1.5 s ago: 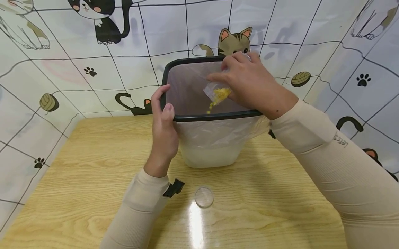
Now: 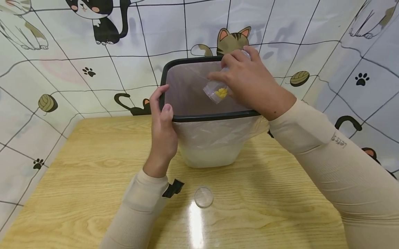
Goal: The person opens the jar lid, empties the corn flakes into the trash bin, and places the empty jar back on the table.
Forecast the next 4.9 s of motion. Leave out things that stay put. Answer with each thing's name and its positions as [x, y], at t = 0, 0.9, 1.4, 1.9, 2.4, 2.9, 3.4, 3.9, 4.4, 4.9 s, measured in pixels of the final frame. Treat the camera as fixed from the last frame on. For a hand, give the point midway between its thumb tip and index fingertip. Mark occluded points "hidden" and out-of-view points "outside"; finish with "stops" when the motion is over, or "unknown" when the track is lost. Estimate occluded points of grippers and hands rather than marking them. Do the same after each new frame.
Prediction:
clear plastic jar: [223, 82] [223, 81] [222, 82] [222, 83] [222, 79] [227, 74] [223, 77] [219, 81] [215, 76] [217, 82]
right hand: [224, 84] [225, 82] [224, 81] [224, 84] [221, 83] [230, 76] [229, 72] [224, 83] [221, 73] [222, 77]

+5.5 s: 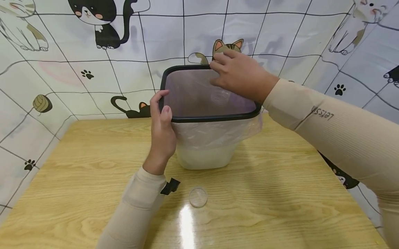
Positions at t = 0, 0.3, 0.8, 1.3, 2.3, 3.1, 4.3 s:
clear plastic jar: [221, 83] [214, 87] [216, 83] [220, 75] [215, 87] [286, 71] [236, 175]
right hand: [226, 80] [217, 81] [220, 77] [222, 69] [219, 88] [284, 72] [237, 174]

